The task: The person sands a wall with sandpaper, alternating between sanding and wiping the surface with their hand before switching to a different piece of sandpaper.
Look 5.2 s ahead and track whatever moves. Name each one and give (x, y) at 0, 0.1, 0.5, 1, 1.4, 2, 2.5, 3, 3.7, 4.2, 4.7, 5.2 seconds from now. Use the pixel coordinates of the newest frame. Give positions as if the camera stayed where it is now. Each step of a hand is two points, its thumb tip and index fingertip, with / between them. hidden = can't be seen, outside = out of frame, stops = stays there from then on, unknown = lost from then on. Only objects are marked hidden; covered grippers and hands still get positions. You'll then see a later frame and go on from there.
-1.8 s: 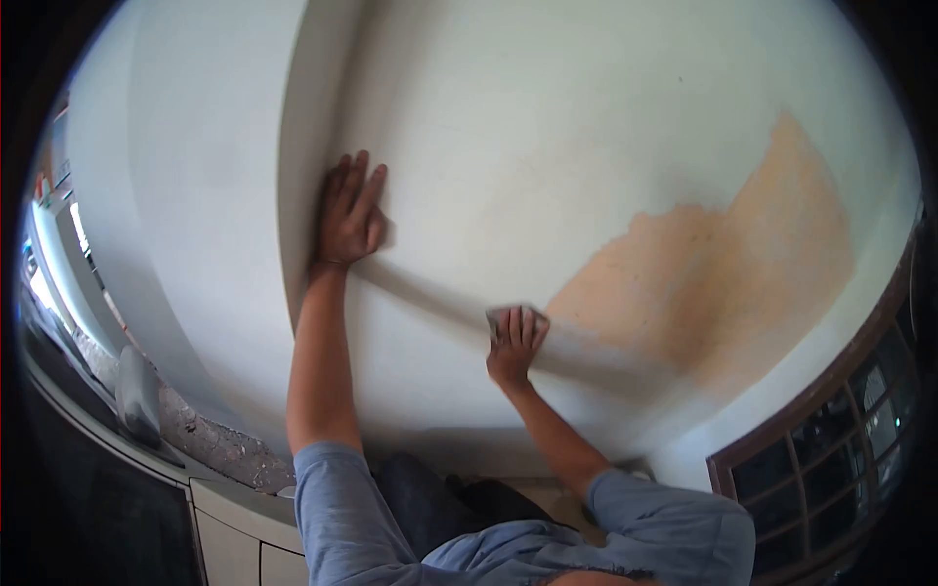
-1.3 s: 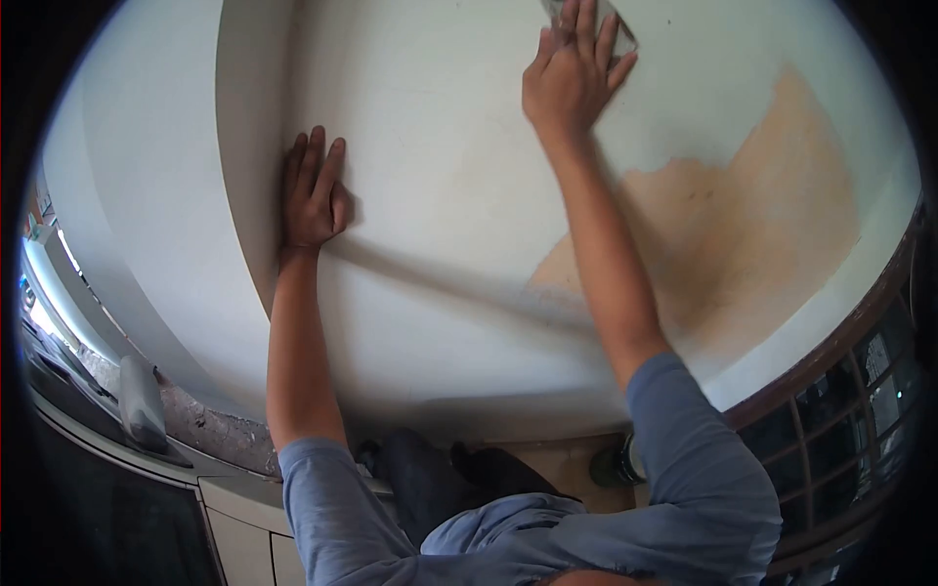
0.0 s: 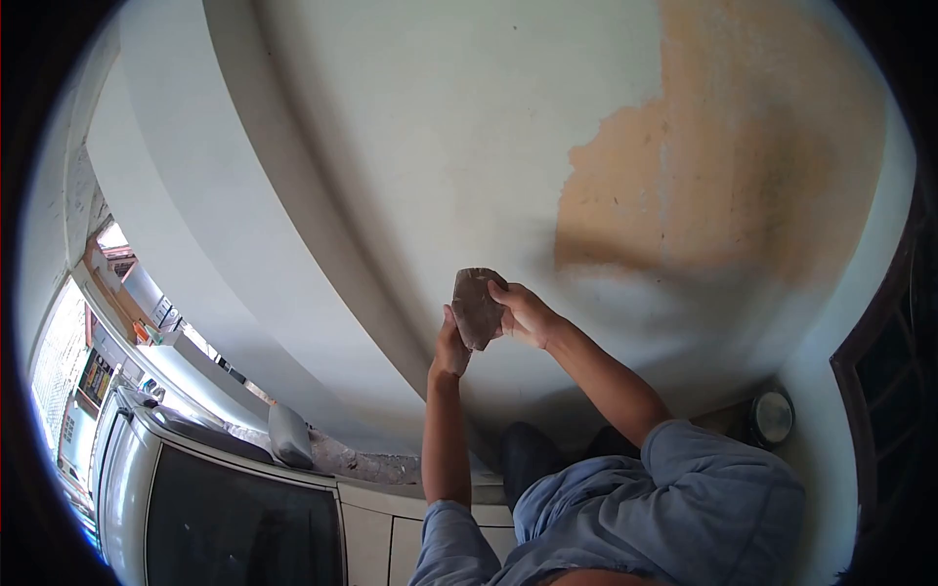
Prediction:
folded gray-brown sandpaper: (478, 306) (495, 308) (431, 255) (478, 206) (513, 214) (461, 120) (452, 170) (465, 256) (408, 207) (409, 279) (382, 272) (346, 120)
left hand: (444, 302)/(476, 293) (449, 305)/(488, 293) (441, 254)/(440, 263) (489, 219)/(472, 194) (522, 221)/(517, 207) (463, 144)/(464, 114) (465, 192)/(452, 164) (478, 265)/(463, 246) (422, 214)/(405, 196) (421, 277)/(408, 265) (395, 278)/(382, 262) (365, 131)/(352, 123)
right hand: (492, 279)/(467, 290) (512, 281)/(488, 292) (678, 180)/(628, 174) (659, 173)/(662, 147) (665, 166)/(661, 144) (664, 165)/(664, 141) (664, 163)/(659, 139) (637, 170)/(652, 132) (632, 168)/(648, 131) (637, 165)/(655, 130) stops

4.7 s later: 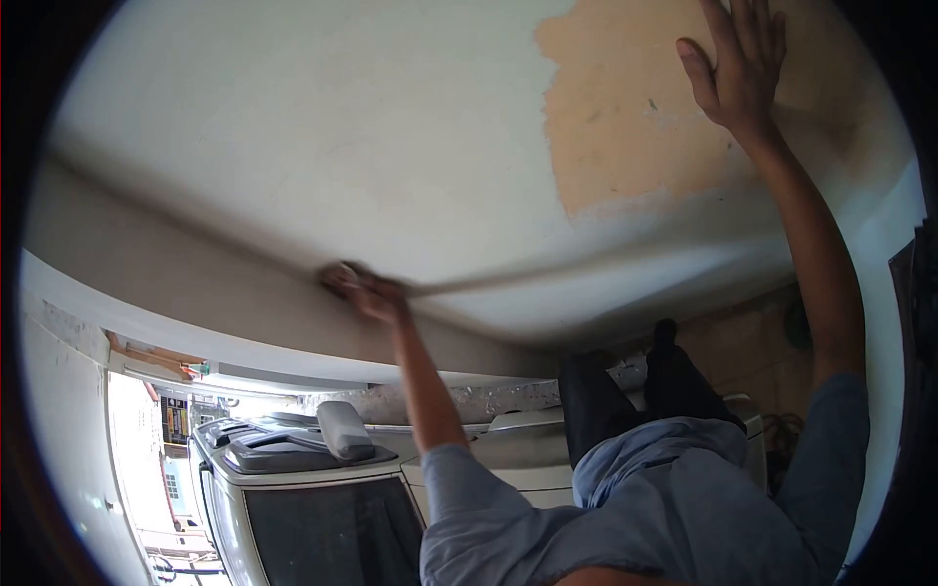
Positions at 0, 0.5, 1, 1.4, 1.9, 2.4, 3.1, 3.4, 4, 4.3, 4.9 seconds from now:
folded gray-brown sandpaper: (342, 278) (166, 175) (358, 249) (328, 206) (206, 105) (436, 207) (401, 185) (244, 54) (337, 86) (407, 104) hidden
left hand: (360, 278)/(336, 267) (195, 169)/(182, 164) (385, 245)/(347, 236) (355, 210)/(321, 196) (243, 86)/(210, 89) (456, 208)/(427, 190) (434, 175)/(395, 157) (298, 33)/(251, 13) (394, 85)/(354, 56) (452, 97)/(412, 73) unknown

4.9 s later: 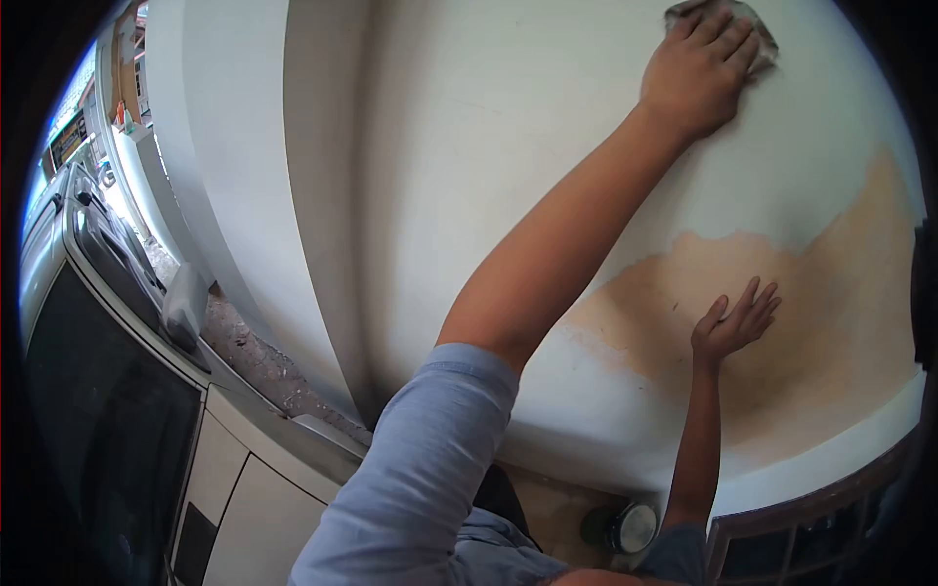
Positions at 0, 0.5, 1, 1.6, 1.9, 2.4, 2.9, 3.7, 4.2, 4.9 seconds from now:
folded gray-brown sandpaper: (723, 32) (650, 218) (599, 300) (601, 166) (561, 238) (518, 234) (626, 64) (760, 35) (554, 298) (491, 312)
left hand: (743, 73)/(747, 40) (661, 243)/(675, 216) (607, 314)/(618, 296) (619, 189)/(636, 162) (575, 256)/(584, 234) (534, 253)/(538, 226) (633, 88)/(648, 54) (737, 49)/(752, 17) (562, 313)/(570, 295) (501, 323)/(504, 305)

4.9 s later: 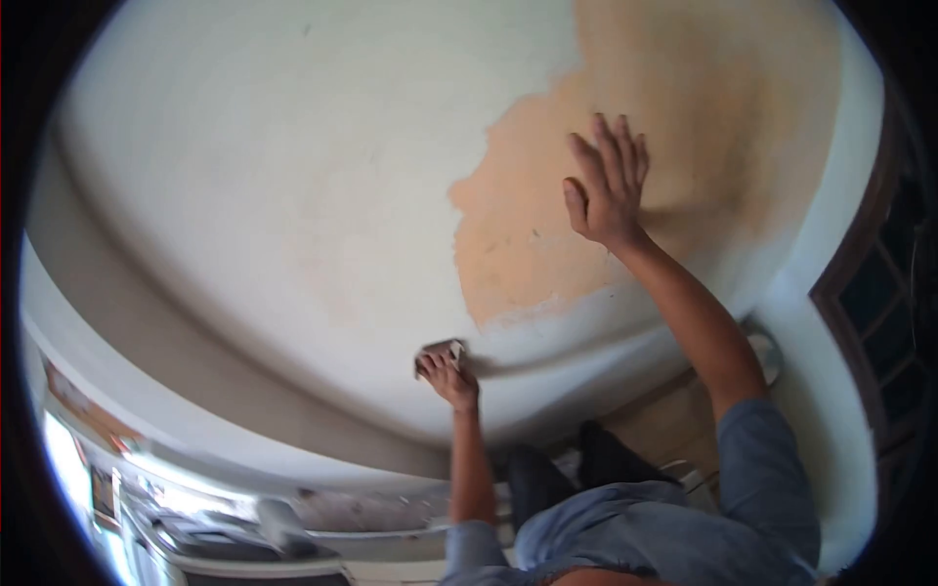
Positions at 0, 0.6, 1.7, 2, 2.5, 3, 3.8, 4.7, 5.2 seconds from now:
folded gray-brown sandpaper: (440, 359) (291, 212) (456, 361) (263, 124) (475, 356) (464, 327) (438, 259) (464, 290) (348, 57)
left hand: (456, 358)/(442, 347) (319, 217)/(289, 190) (473, 361)/(459, 345) (300, 133)/(260, 95) (490, 359)/(479, 345) (348, 20)/outside (463, 266)/(427, 231) (491, 291)/(468, 267) (393, 77)/(355, 32)

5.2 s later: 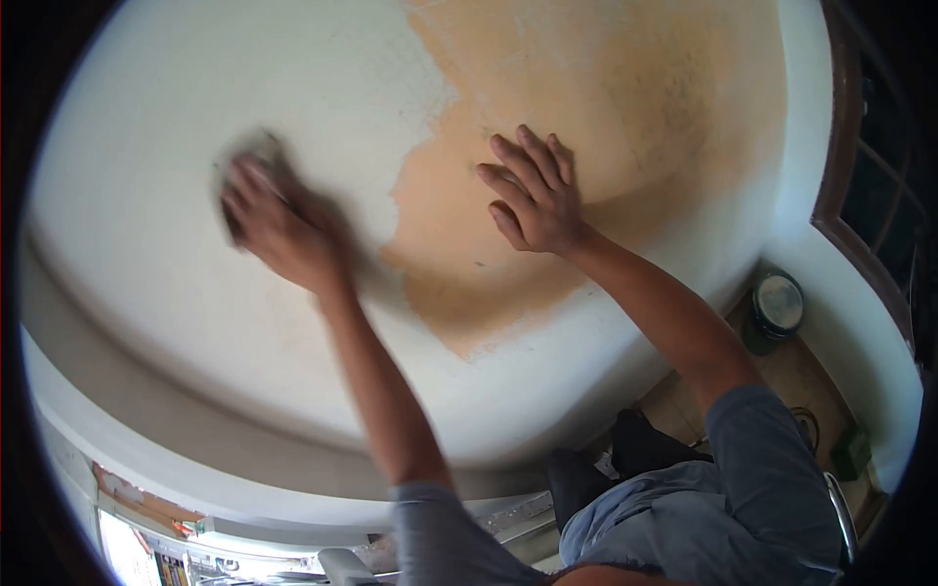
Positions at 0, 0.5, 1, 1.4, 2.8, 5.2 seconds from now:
folded gray-brown sandpaper: (249, 183) (296, 284) (378, 375) (209, 346) (456, 430) hidden
left hand: (290, 184)/(247, 160) (326, 287)/(290, 268) (395, 373)/(371, 364) (224, 342)/(199, 336) (422, 437)/(439, 407) (386, 370)/(358, 352)
right hand: (500, 205)/(486, 169) (495, 203)/(483, 166) (495, 204)/(481, 168) (492, 203)/(478, 166) (459, 310)/(448, 273) (487, 198)/(458, 199)

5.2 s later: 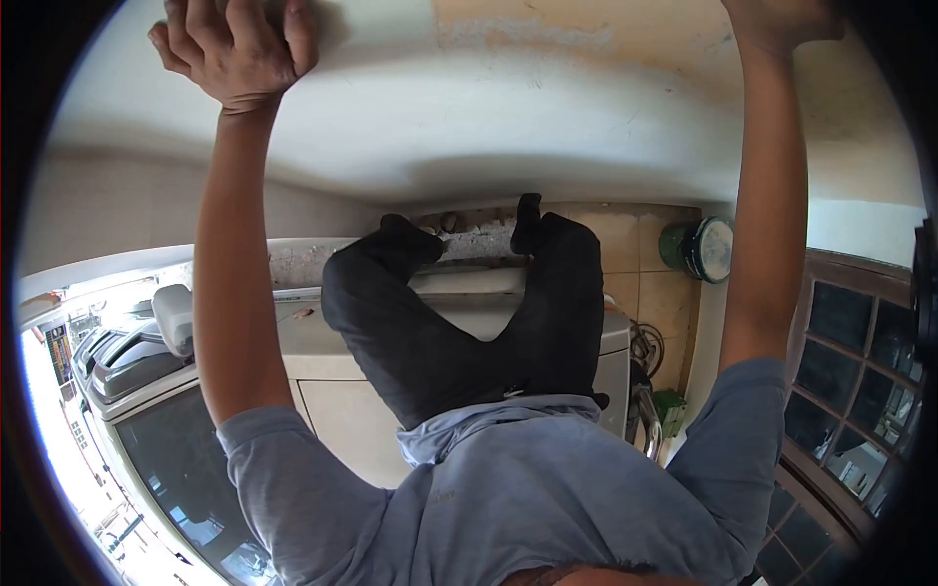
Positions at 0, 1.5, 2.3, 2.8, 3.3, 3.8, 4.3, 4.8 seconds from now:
left hand: (285, 1)/outside (133, 106)/(98, 91) (131, 110)/(95, 103) stops

